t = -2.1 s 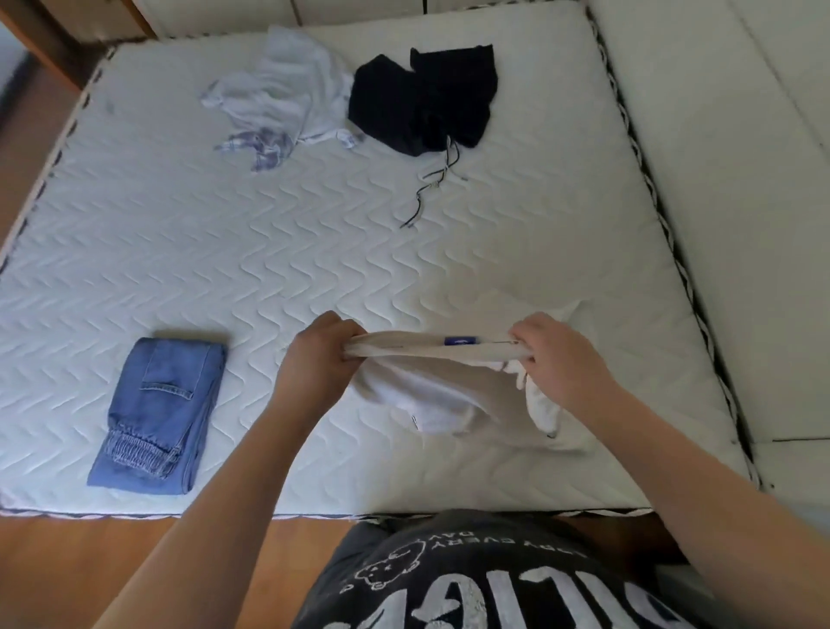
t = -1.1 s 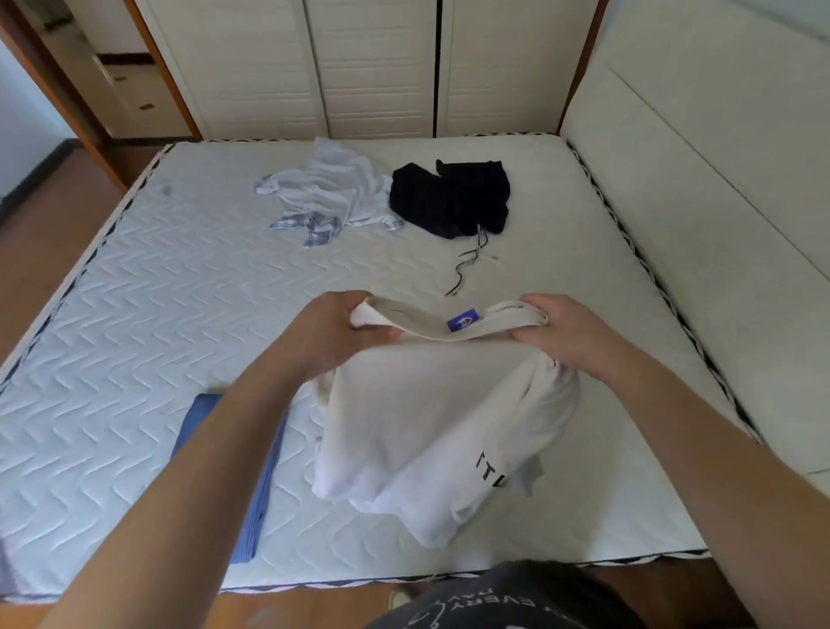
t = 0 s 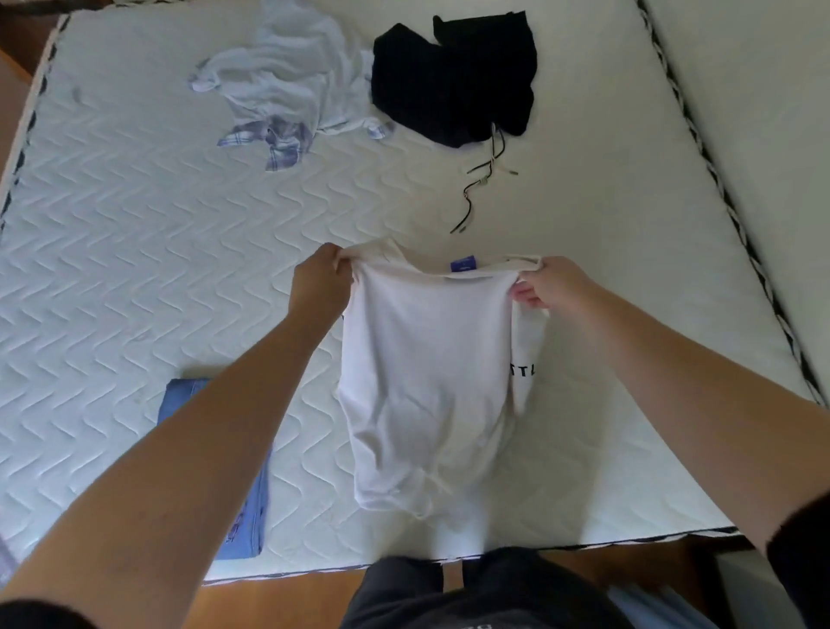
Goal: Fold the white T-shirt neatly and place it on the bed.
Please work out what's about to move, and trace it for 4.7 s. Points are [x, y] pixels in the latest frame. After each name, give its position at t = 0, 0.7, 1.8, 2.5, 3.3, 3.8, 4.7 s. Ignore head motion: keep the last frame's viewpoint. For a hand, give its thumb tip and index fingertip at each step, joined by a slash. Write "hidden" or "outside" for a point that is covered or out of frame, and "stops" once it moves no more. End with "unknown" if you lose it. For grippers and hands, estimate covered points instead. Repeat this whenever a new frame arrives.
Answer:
white T-shirt with black lettering: [434, 370] [430, 364] [420, 386] [425, 442] [448, 469] [440, 465] [406, 421]
left hand: [338, 265]/[343, 269] [405, 446]/[409, 417] [367, 457]/[364, 459] [342, 462]/[361, 444] [350, 434]/[366, 396] [358, 443]/[386, 381] [363, 370]/[369, 345]
right hand: [523, 277]/[513, 282] [462, 442]/[463, 419] [472, 475]/[493, 448] [528, 463]/[529, 435] [584, 501]/[567, 501] [577, 486]/[570, 461] [445, 417]/[428, 419]

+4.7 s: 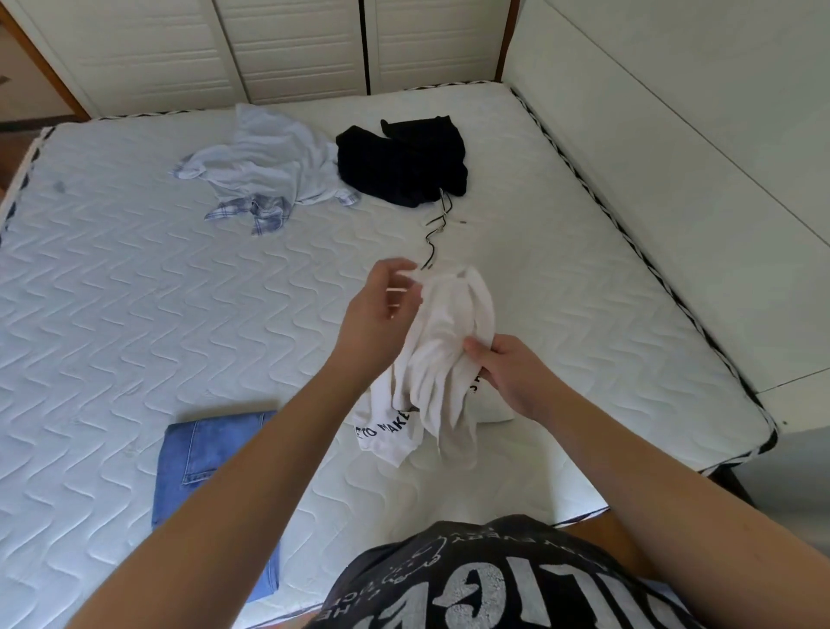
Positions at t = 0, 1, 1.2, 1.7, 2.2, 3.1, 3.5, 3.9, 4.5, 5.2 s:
white T-shirt with black lettering: [432, 363] [419, 377] [411, 383] [416, 396] [442, 421] [461, 415] [458, 399] [460, 368] [466, 105] [477, 203]
left hand: [414, 288]/[417, 269] [347, 353]/[370, 330] [345, 345]/[355, 344] [329, 346]/[334, 367] [347, 417]/[351, 406] [356, 416]/[368, 413] [361, 369]/[380, 358] [379, 282]/[384, 275] outside [346, 209]/[344, 212]
right hand: [465, 341]/[451, 350] [466, 355]/[454, 333] [464, 347]/[456, 332] [491, 358]/[485, 349] [552, 401]/[549, 385] [602, 366]/[584, 369] [598, 347]/[581, 344] [620, 304]/[606, 297] outside [648, 171]/[642, 176]

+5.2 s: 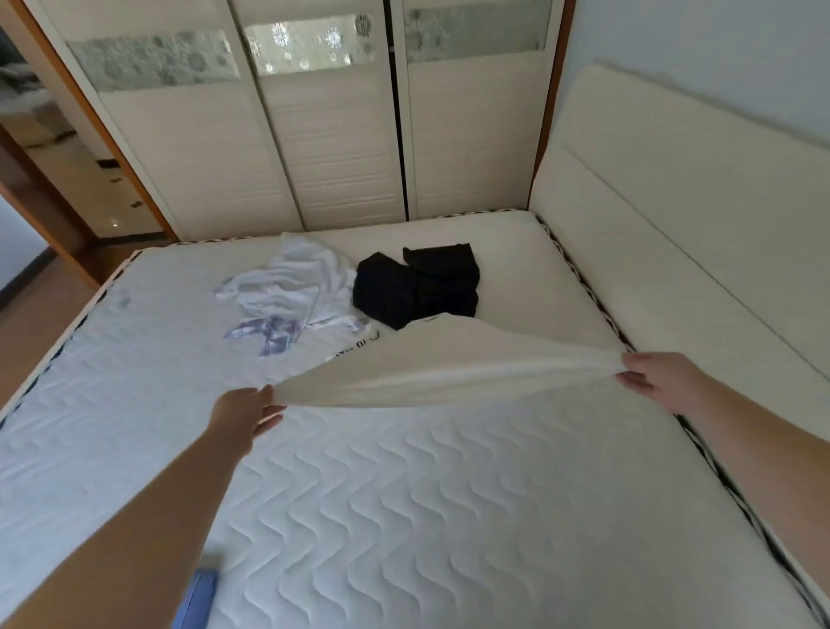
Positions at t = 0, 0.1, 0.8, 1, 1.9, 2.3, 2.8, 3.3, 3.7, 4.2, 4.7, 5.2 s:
white T-shirt with black lettering: [447, 363] [447, 405] [455, 542] [459, 547] [470, 568] [470, 568] [470, 568] [470, 568] [464, 549] [456, 544] [450, 542] [438, 540]
left hand: [273, 392]/[273, 393] [283, 470]/[287, 476] outside outside outside [377, 605]/[375, 571] [373, 506]/[365, 481] [376, 509]/[370, 486] [355, 468]/[346, 462] [340, 488]/[319, 484] [298, 508]/[292, 504] [271, 518]/[274, 523]
right hand: [622, 363]/[618, 365] [618, 435]/[616, 435] outside outside outside [473, 588]/[476, 559] [400, 490]/[398, 467] [386, 469]/[391, 444] [388, 471]/[388, 445] stops

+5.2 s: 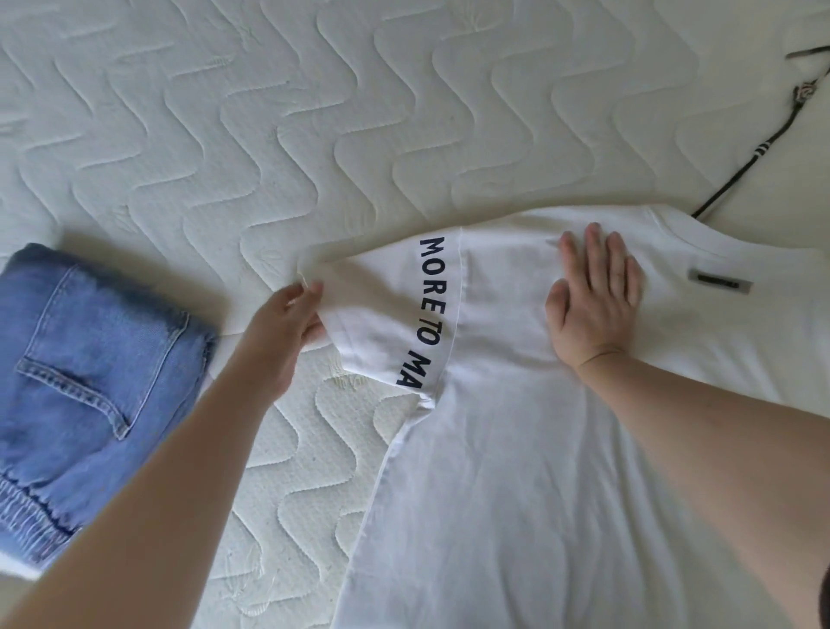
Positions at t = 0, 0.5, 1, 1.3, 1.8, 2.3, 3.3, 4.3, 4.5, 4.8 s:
white T-shirt with black lettering: [629, 473] [618, 474] [613, 496] [610, 486] [612, 484] [614, 488] [611, 469] stops
left hand: [324, 287]/[329, 284] [336, 323]/[332, 327] [369, 364]/[299, 325] [368, 384]/[347, 374] [409, 393]/[396, 378] [424, 428]/[402, 449] [457, 353]/[441, 321] [472, 339]/[450, 289] [473, 341]/[451, 289] [476, 343]/[469, 292]
right hand: [564, 285]/[576, 237] [564, 286]/[576, 236] [553, 294]/[566, 245] [447, 405]/[444, 365] [481, 387]/[461, 358] [443, 409]/[431, 389] [497, 308]/[509, 259] [416, 218]/[419, 161] [531, 249]/[559, 199] [530, 263]/[560, 214]

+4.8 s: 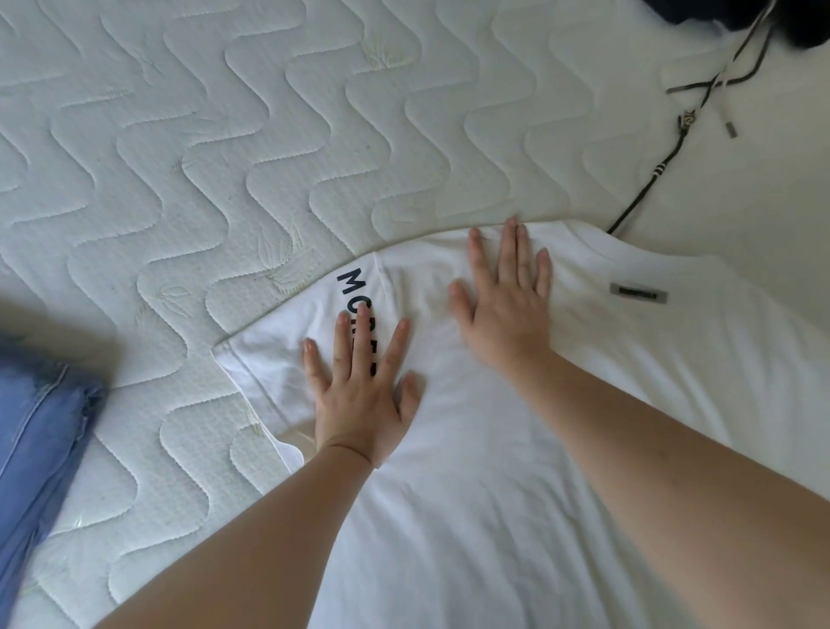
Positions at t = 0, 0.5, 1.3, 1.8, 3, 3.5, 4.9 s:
white T-shirt with black lettering: [558, 493] [558, 493] [558, 493] [574, 482] [602, 495] [587, 492] [586, 483]
left hand: [410, 374]/[397, 320] [412, 367]/[399, 307] [798, 425]/[811, 375] [780, 421]/[783, 366] [777, 439]/[796, 389] [776, 438]/[796, 389] [771, 436]/[789, 388]
right hand: [458, 286]/[482, 237] [525, 319]/[551, 258] outside outside outside outside outside

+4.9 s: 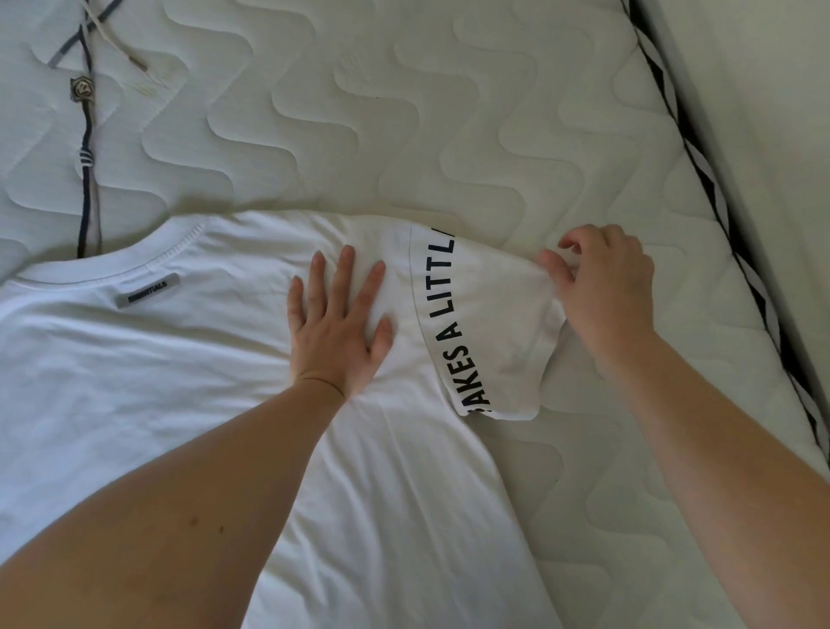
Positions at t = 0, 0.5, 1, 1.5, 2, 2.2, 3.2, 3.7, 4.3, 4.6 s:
white T-shirt with black lettering: [233, 480] [232, 487] [236, 510] [246, 500] [243, 491] [243, 491] [243, 491] [241, 493] [241, 495] [238, 499]
left hand: [385, 317]/[373, 264] [385, 317]/[372, 262] [440, 384]/[477, 327] [449, 410]/[470, 394] [444, 416]/[464, 390] [445, 425]/[457, 400] [437, 362]/[403, 297] [434, 358]/[404, 302] [421, 354]/[405, 306] [421, 353]/[402, 304]
right hand: [547, 253]/[566, 252] [467, 429]/[489, 428] [468, 410]/[493, 412] [529, 449]/[527, 423] [488, 439]/[493, 398] [506, 454]/[494, 410] [410, 264]/[408, 214] [387, 215]/[414, 199] [314, 199]/[330, 188] [349, 224]/[365, 197]

